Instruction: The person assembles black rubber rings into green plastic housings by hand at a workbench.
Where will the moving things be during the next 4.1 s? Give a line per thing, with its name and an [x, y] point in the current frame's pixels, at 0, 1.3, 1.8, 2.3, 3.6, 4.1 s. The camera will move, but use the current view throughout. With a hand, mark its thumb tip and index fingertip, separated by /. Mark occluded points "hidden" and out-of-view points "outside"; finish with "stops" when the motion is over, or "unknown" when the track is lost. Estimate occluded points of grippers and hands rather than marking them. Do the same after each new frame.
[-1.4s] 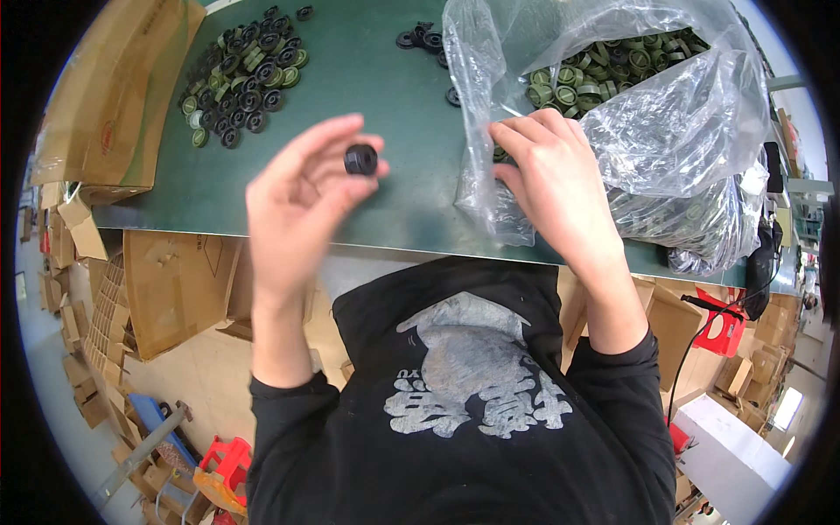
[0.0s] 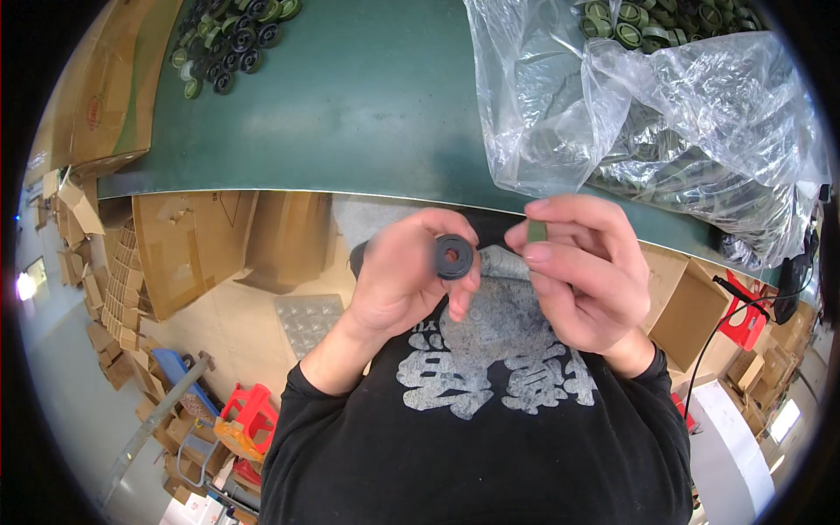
black rubber ring: [451, 256] [491, 252] [476, 258] [470, 263] [475, 273] [475, 278]
green plastic housing: [537, 238] [520, 257] [542, 240] [489, 267] [491, 276] [490, 283]
left hand: [390, 238]/[462, 231] [472, 268]/[485, 208] [440, 255]/[475, 221] [447, 267]/[482, 227] [449, 287]/[481, 241] [456, 294]/[476, 240]
right hand: [526, 262]/[521, 240] [486, 289]/[519, 241] [532, 274]/[536, 224] [484, 292]/[488, 234] [498, 305]/[497, 252] [499, 309]/[495, 260]

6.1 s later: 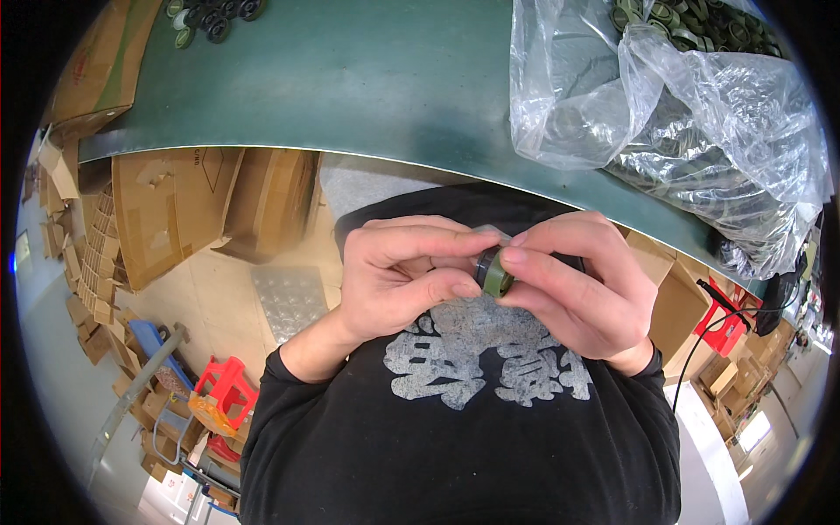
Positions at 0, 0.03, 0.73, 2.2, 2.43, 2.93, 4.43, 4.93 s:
left hand: [472, 289]/[486, 237] [473, 289]/[486, 237] [479, 300]/[494, 257] [456, 252]/[469, 265] [463, 254]/[472, 266] [450, 281]/[496, 235] [476, 285]/[480, 245] [477, 291]/[483, 259]
right hand: [508, 296]/[512, 254] [508, 296]/[512, 254] [506, 301]/[507, 263] [473, 318]/[524, 263] [470, 324]/[525, 264] [466, 325]/[533, 255] [483, 308]/[502, 245] [491, 306]/[500, 254]

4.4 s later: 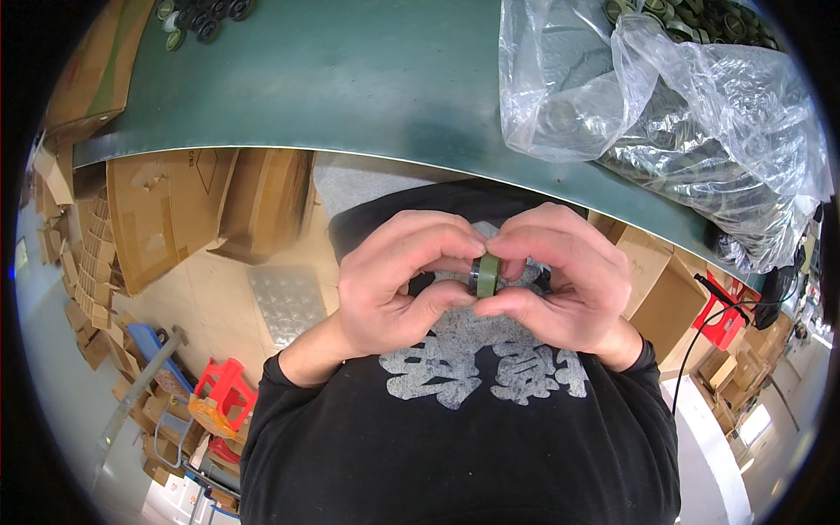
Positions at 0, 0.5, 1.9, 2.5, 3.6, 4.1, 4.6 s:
black rubber ring: [475, 274] [480, 279] [465, 299] [457, 284] [448, 279] [481, 237] [462, 233]
green plastic housing: [488, 276] [494, 277] [478, 298] [477, 282] [464, 278] [489, 245] [467, 248]
left hand: [470, 282]/[473, 242] [471, 288]/[476, 256] [466, 325]/[468, 267] [457, 310]/[460, 258] [452, 301]/[446, 250] [488, 297]/[495, 212] [454, 247]/[471, 208]
right hand: [477, 306]/[494, 241] [485, 303]/[493, 250] [470, 326]/[480, 275] [471, 315]/[473, 255] [464, 312]/[481, 263] [468, 282]/[510, 228] [464, 281]/[494, 247]

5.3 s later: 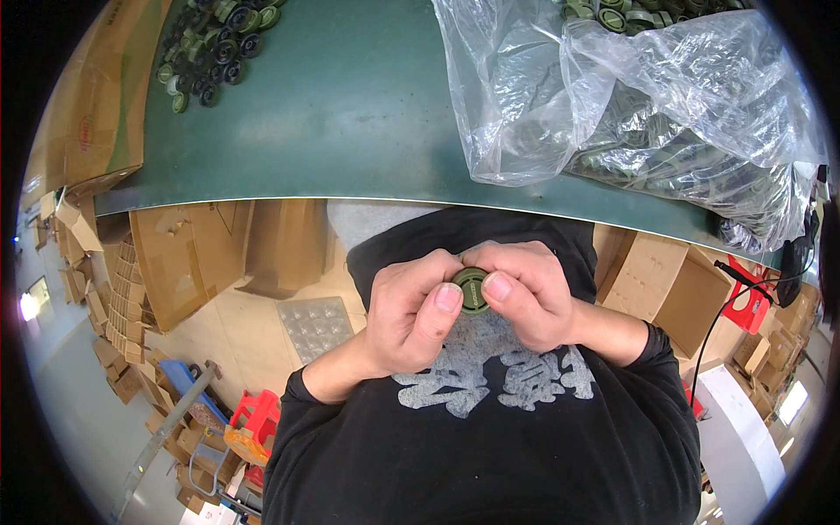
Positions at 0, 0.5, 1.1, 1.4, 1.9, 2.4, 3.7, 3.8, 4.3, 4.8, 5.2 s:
green plastic housing: [472, 289] [474, 287] [242, 61] [227, 106] [237, 137] hidden hidden hidden hidden hidden hidden
black rubber ring: hidden hidden hidden hidden hidden hidden [361, 14] [375, 76] [445, 246] [455, 252] [448, 261]
green plastic housing: hidden hidden hidden hidden hidden [594, 39] [646, 110] [601, 177] [503, 252] [526, 250] [534, 246]
left hand: [459, 292]/[462, 296] [458, 286]/[466, 289] [230, 85]/[229, 70] [186, 116]/[239, 115] [202, 136]/[244, 168] [208, 32]/[196, 44] [352, 37]/outside [379, 109]/[371, 54] [449, 279]/[429, 226] [440, 276]/[430, 218] [438, 291]/[439, 209]
right hand: [477, 289]/[486, 297] [487, 289]/[467, 283] [554, 210]/[558, 212] [582, 155]/[592, 157] [608, 51]/[603, 35] [622, 65]/[620, 47] [640, 144]/[644, 106] [586, 212]/[604, 180] [494, 275]/[519, 248] [515, 276]/[544, 245] [524, 270]/[559, 216]

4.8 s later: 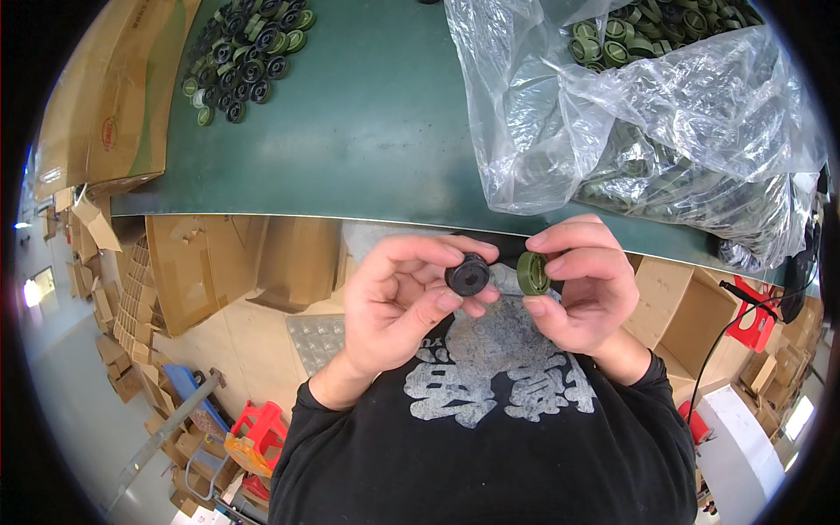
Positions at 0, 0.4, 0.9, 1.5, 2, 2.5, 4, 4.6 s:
black rubber ring: [467, 274] [461, 282] [437, 265] [460, 281] [478, 264] [482, 265] [473, 276] [479, 300]
green plastic housing: [532, 273] [539, 270] [533, 269] [478, 279] [500, 262] [499, 272] [489, 281] [493, 304]
left hand: [453, 296]/[445, 243] [451, 310]/[453, 235] [378, 254]/[438, 225] [433, 241]/[484, 247] [439, 252]/[487, 222] [456, 273]/[500, 249] [451, 279]/[491, 246] [457, 305]/[477, 287]
right hand: [521, 297]/[548, 269] [529, 292]/[561, 243] [527, 298]/[549, 250] [477, 297]/[478, 273] [490, 285]/[497, 260] [500, 287]/[506, 269] [494, 304]/[493, 254] [501, 321]/[498, 287]

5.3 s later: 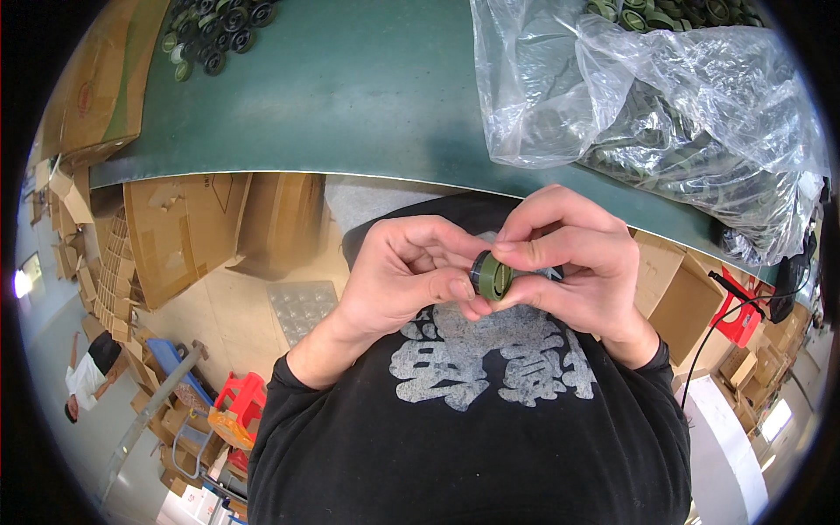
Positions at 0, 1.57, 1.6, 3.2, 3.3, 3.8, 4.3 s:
green plastic housing: [495, 277] [495, 310] [495, 309] [496, 266] [493, 266] [482, 277] [484, 269]
left hand: [465, 286]/[485, 250] [490, 312]/[481, 305] [491, 310]/[481, 304] [475, 288]/[468, 220] [471, 291]/[473, 215] [459, 294]/[472, 241] [464, 286]/[470, 235]
right hand: [502, 298]/[503, 261] [503, 313]/[502, 314] [501, 310]/[502, 314] [488, 289]/[489, 233] [488, 286]/[490, 229] [475, 305]/[479, 250] [486, 285]/[479, 247]

